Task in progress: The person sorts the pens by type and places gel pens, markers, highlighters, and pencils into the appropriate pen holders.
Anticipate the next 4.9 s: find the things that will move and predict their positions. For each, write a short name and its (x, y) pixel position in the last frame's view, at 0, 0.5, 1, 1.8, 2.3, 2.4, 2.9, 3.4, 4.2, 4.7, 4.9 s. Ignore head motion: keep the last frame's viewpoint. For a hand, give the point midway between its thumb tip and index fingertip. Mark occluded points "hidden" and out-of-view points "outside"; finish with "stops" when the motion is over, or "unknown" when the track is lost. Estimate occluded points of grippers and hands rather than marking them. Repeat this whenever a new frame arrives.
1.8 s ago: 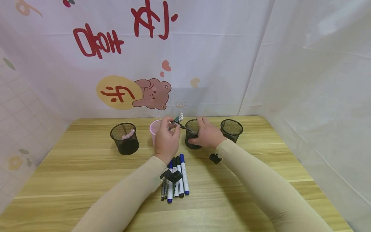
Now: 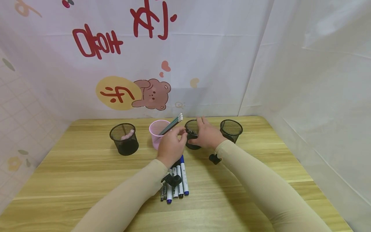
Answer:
black gel pen: (162, 192) (162, 192) (162, 192) (163, 180) (157, 180) (157, 180) (156, 179) (156, 178) (162, 168) (169, 156) (171, 152)
left hand: (186, 131) (177, 141) (165, 156) (165, 164) (163, 165) (163, 165) (162, 164) (162, 162) (168, 149) (170, 139) (170, 135)

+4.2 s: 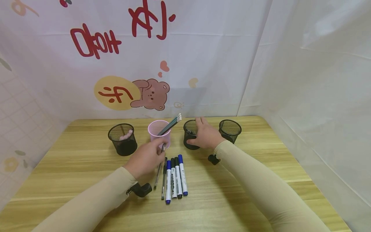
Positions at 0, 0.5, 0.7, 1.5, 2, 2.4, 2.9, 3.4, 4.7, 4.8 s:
black gel pen: (159, 168) (166, 155) (169, 151) (171, 128) (174, 124) (175, 124) (178, 126) (181, 127) (186, 129) (186, 130)
left hand: (167, 149) (169, 139) (169, 136) (161, 119) (162, 116) (163, 116) (167, 118) (170, 120) (176, 122) (177, 123)

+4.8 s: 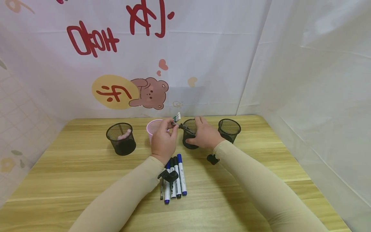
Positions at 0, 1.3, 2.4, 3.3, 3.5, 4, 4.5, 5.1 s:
black gel pen: (162, 184) (162, 184) (162, 184) (162, 184) (163, 177) (160, 177) (157, 177) (155, 177)
left hand: (176, 122) (182, 126) (175, 147) (166, 161) (165, 162) (164, 165) (162, 166) (158, 167)

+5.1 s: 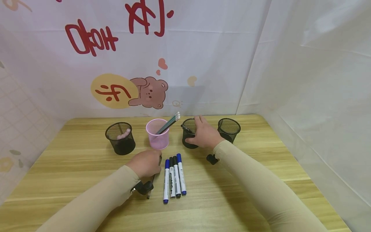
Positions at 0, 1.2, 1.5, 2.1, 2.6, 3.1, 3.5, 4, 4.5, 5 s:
black gel pen: (154, 177) (164, 162) (167, 153) (169, 141) (170, 129) (174, 123) (176, 124) (178, 126) (181, 127) (184, 128)
left hand: (157, 167) (167, 143) (168, 138) (167, 130) (164, 119) (164, 115) (166, 116) (169, 118) (171, 120) (175, 122)

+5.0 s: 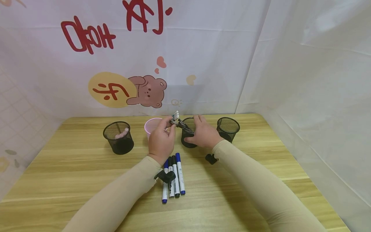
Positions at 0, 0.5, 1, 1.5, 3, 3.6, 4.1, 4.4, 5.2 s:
left hand: (174, 121) (176, 122) (178, 123) (179, 122) (185, 134) (183, 145) (176, 152) (171, 156) (168, 163)
right hand: (190, 127) (190, 128) (190, 127) (190, 127) (190, 127) (191, 127) (192, 126) (193, 126) (218, 119)

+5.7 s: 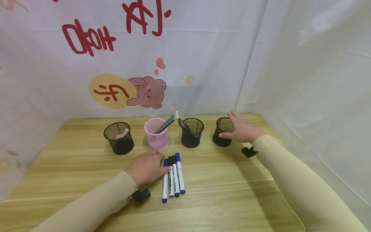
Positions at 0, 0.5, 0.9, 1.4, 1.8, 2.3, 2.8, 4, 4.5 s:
white marker with blue cap: (165, 180) (165, 180) (165, 180) (165, 181) (165, 181) (162, 181) (161, 180) (165, 164) (171, 153)
left hand: (167, 165) (168, 165) (167, 165) (168, 165) (168, 165) (167, 166) (167, 166) (169, 148) (171, 137)

